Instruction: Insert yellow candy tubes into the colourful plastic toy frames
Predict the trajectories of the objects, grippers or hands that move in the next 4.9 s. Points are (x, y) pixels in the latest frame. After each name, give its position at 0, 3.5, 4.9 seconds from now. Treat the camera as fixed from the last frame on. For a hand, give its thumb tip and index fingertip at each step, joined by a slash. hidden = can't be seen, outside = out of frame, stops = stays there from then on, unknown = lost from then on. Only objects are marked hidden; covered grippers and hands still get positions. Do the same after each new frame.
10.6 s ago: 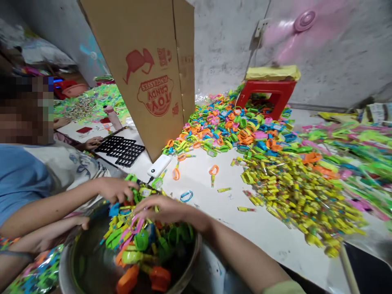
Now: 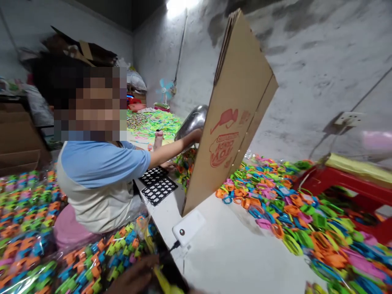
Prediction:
bunch of empty colourful toy frames: (312, 229) (312, 229) (305, 242)

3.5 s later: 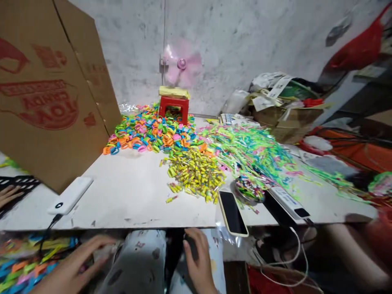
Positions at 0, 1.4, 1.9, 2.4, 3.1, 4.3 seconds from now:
bunch of empty colourful toy frames: (162, 139) (160, 145) (161, 155) (164, 168) (161, 177) (168, 173)
left hand: (111, 249)/(118, 235) (140, 132)/(140, 132) unknown
right hand: (187, 242)/(185, 232) (176, 127)/(177, 129) (160, 137)/(162, 142) (172, 155)/(173, 157) (173, 208)/(168, 200) (174, 210)/(171, 200)

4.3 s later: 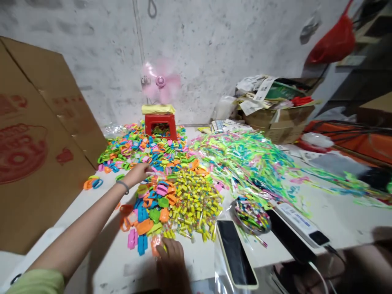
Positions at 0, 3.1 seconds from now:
bunch of empty colourful toy frames: (152, 208) (150, 200)
left hand: (150, 175)/(154, 173) (154, 167)/(157, 165)
right hand: (161, 259)/(156, 247) (169, 253)/(157, 243)

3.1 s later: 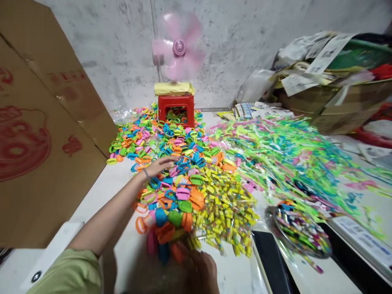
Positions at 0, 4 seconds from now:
bunch of empty colourful toy frames: (170, 204) (179, 203)

